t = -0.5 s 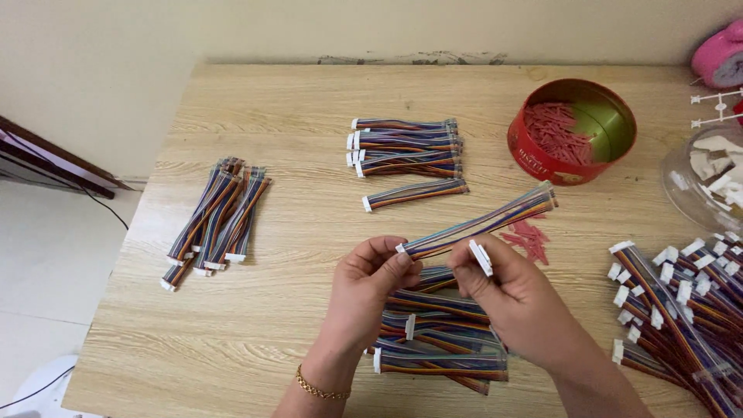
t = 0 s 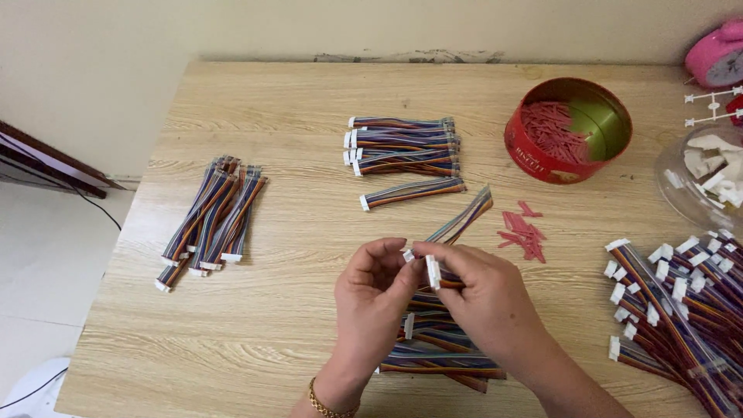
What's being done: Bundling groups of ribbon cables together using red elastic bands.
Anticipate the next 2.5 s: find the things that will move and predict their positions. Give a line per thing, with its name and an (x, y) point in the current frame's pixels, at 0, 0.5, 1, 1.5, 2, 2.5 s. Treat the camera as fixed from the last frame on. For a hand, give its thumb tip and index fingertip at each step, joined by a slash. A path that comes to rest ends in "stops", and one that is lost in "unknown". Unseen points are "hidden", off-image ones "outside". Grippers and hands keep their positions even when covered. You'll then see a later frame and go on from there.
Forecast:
rainbow ribbon cable with white connector: (452, 228) (458, 245) (464, 271) (514, 255) (507, 249) (521, 266)
small bunch of ribbon cables with white connectors: (441, 275) (538, 244) (575, 330) (444, 297) (455, 296) (449, 310)
left hand: (415, 264)/(409, 245) (404, 262)/(401, 244) (410, 245)/(412, 232) (420, 265)/(411, 240) (425, 278)/(417, 249) (429, 285)/(428, 258)
right hand: (432, 282)/(420, 245) (495, 251)/(521, 221) (520, 302)/(524, 288) (461, 313)/(432, 253) (455, 308)/(432, 264) (465, 302)/(433, 270)

